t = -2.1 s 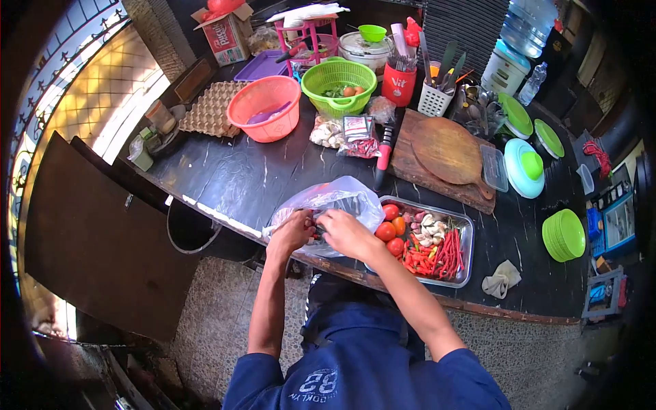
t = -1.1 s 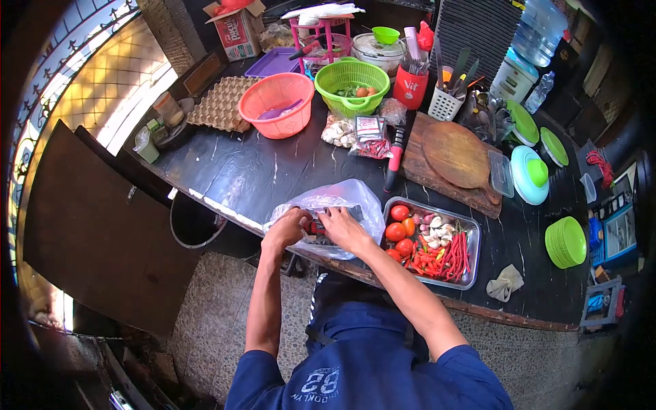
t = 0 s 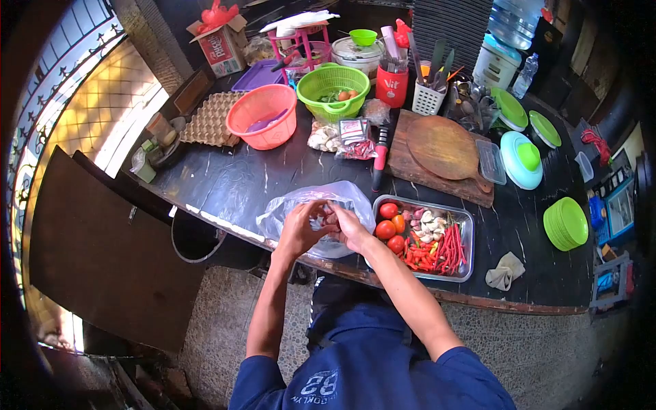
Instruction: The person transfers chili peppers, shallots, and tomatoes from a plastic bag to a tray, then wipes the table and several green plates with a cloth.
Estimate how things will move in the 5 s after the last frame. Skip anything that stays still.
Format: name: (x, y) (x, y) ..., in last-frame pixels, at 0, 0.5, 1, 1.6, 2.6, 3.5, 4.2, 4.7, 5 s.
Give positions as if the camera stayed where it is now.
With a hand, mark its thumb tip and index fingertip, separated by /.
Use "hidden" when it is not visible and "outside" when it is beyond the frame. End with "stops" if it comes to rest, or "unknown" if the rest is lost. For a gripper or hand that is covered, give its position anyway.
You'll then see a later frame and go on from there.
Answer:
handful of red chili peppers: (309, 231) (309, 231) (309, 231) (309, 231) (306, 228) (310, 227) (305, 217) (387, 234) (427, 254)
small purple shallots: (330, 216) (372, 217) (412, 218) (409, 214) (410, 218) (410, 218) (410, 218) hidden hidden
left hand: (332, 227)/(328, 203) (344, 217)/(343, 207) (400, 237)/(403, 227) (409, 244)/(413, 233) (299, 228)/(297, 228) (303, 224)/(301, 218) (301, 220)/(298, 215) (380, 234)/(380, 227) (421, 255)/(428, 246)
right hand: (329, 206)/(321, 212) (389, 231)/(387, 233) (409, 227)/(411, 215) (416, 208)/(420, 198) (326, 240)/(324, 237) (318, 231)/(320, 225) (314, 225)/(316, 226) (401, 240)/(402, 235) (431, 253)/(434, 245)

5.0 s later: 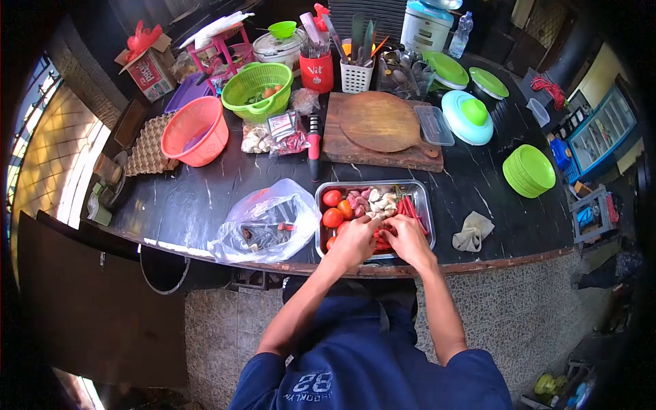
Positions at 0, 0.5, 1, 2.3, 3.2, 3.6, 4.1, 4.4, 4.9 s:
clear plastic bag: (268, 222) (268, 222) (268, 222) (249, 218) (260, 220) stops
left hand: (374, 237)/(379, 226) (329, 224)/(329, 218) (245, 209)/(244, 201) (228, 209)/(222, 206) (270, 221)/(269, 218) (337, 216)/(333, 210) (374, 230)/(370, 222) (370, 231)/(372, 222) (279, 215)/(276, 218)
right hand: (384, 232)/(385, 223) (374, 237)/(375, 227) (264, 228)/(257, 220) (241, 213)/(243, 211) (276, 228)/(282, 227) (342, 218)/(337, 205) (379, 226)/(378, 216) (381, 229)/(380, 220) (303, 222)/(302, 214)

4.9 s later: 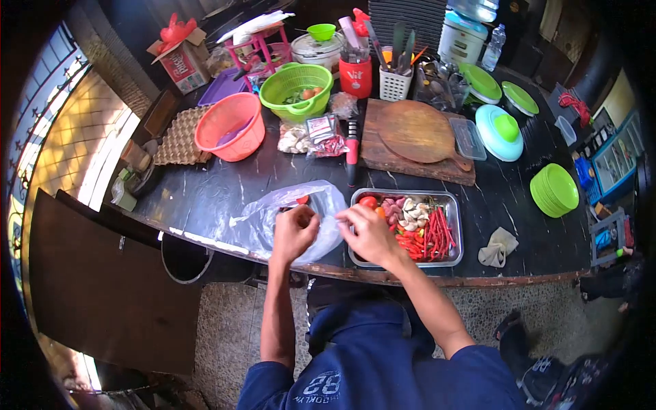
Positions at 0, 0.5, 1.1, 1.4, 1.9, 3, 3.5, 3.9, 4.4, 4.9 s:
left hand: (317, 217)/(313, 220) (281, 214)/(282, 211) (332, 223)/(333, 218) (358, 226)/(356, 222) (281, 212)/(279, 209) (285, 210)/(281, 209) (309, 230)/(306, 218) (316, 221)/(313, 217) (302, 206)/(295, 201) (306, 207)/(298, 199)
right hand: (342, 225)/(341, 218) (301, 221)/(297, 215) (347, 226)/(346, 217) (407, 205)/(407, 199) (351, 215)/(349, 209) (294, 221)/(295, 218) (311, 210)/(299, 219) (360, 208)/(362, 206) (388, 200)/(385, 195) (375, 199)/(377, 187)

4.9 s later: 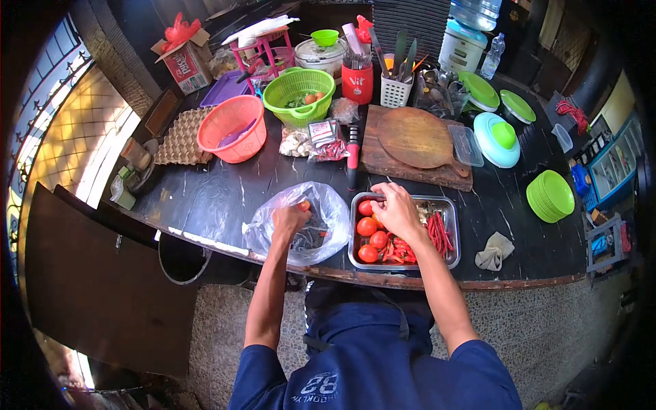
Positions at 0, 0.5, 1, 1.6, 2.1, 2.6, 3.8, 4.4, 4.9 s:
cut tomato half: (304, 206) (359, 239) stops
left hand: (307, 210)/(298, 202) (364, 246)/(356, 229) (317, 239)/(315, 234) (292, 205)/(289, 201) (290, 205)/(281, 203) (304, 218)/(299, 218) (314, 275)/(306, 265) (283, 271)/(281, 268) (280, 239)/(275, 239)
right hand: (375, 202)/(377, 190) (382, 206)/(384, 193) (306, 215)/(306, 209) (301, 219)/(301, 215) (304, 226)/(309, 218) (311, 217)/(305, 218) (353, 229)/(351, 221) (290, 251)/(285, 244) (295, 217)/(299, 219)

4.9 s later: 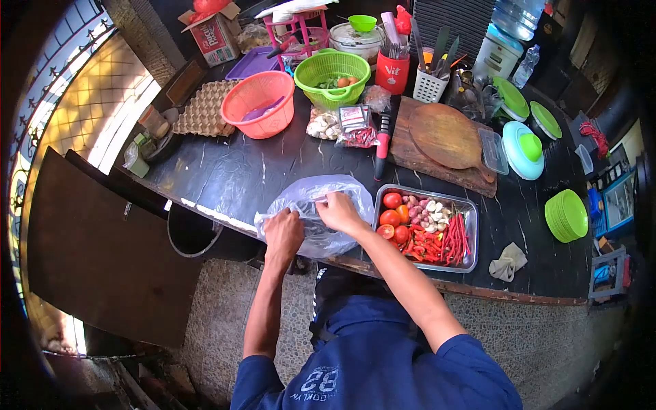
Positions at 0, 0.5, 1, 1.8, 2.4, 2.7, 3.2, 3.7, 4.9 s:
left hand: (299, 222)/(294, 221) (298, 223)/(295, 219) (345, 230)/(346, 215) (368, 230)/(373, 219) (297, 202)/(296, 192) (284, 229)/(254, 199) (281, 223)/(272, 208) (285, 218)/(273, 202) (289, 214)/(310, 207)
right hand: (318, 202)/(321, 203) (316, 206)/(320, 206) (348, 205)/(337, 214) (430, 206)/(424, 197) (433, 213)/(431, 204) (405, 202)/(410, 197) (353, 223)/(352, 221) (350, 226)/(347, 213) (305, 210)/(317, 187)

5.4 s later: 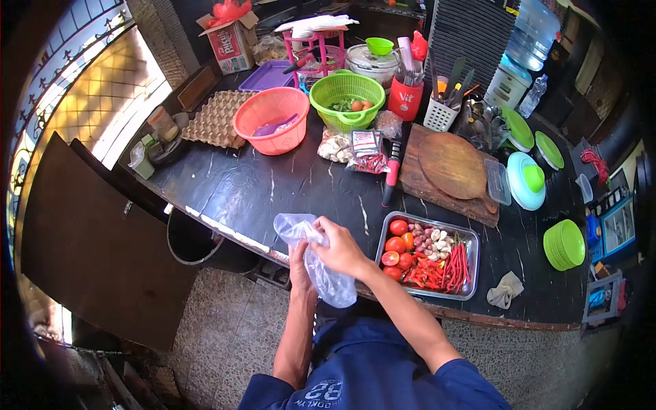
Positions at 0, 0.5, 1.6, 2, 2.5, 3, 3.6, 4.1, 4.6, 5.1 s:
clear plastic bag: (316, 258) (324, 236) (312, 127) stops
metal tray of vegetables: (427, 255) (427, 255) (427, 255) (427, 255) (427, 257) (369, 245) (311, 211) (304, 188) (310, 185) (310, 185)
left hand: (298, 238)/(303, 228) (308, 230)/(315, 220) (313, 119)/(311, 116) (336, 175)/(321, 171) (375, 248)/(372, 255) (306, 233)/(309, 241) (253, 205)/(255, 209) (252, 183)/(250, 188) (317, 235)/(322, 245) (419, 273)/(417, 272)
right hand: (310, 243)/(312, 229) (327, 240)/(323, 219) (409, 309)/(412, 296) (475, 283)/(482, 275) (477, 273)/(474, 281) (423, 269)/(420, 281) (355, 230)/(355, 240) (346, 200)/(344, 211) (384, 256)/(380, 265) (428, 272)/(430, 270)

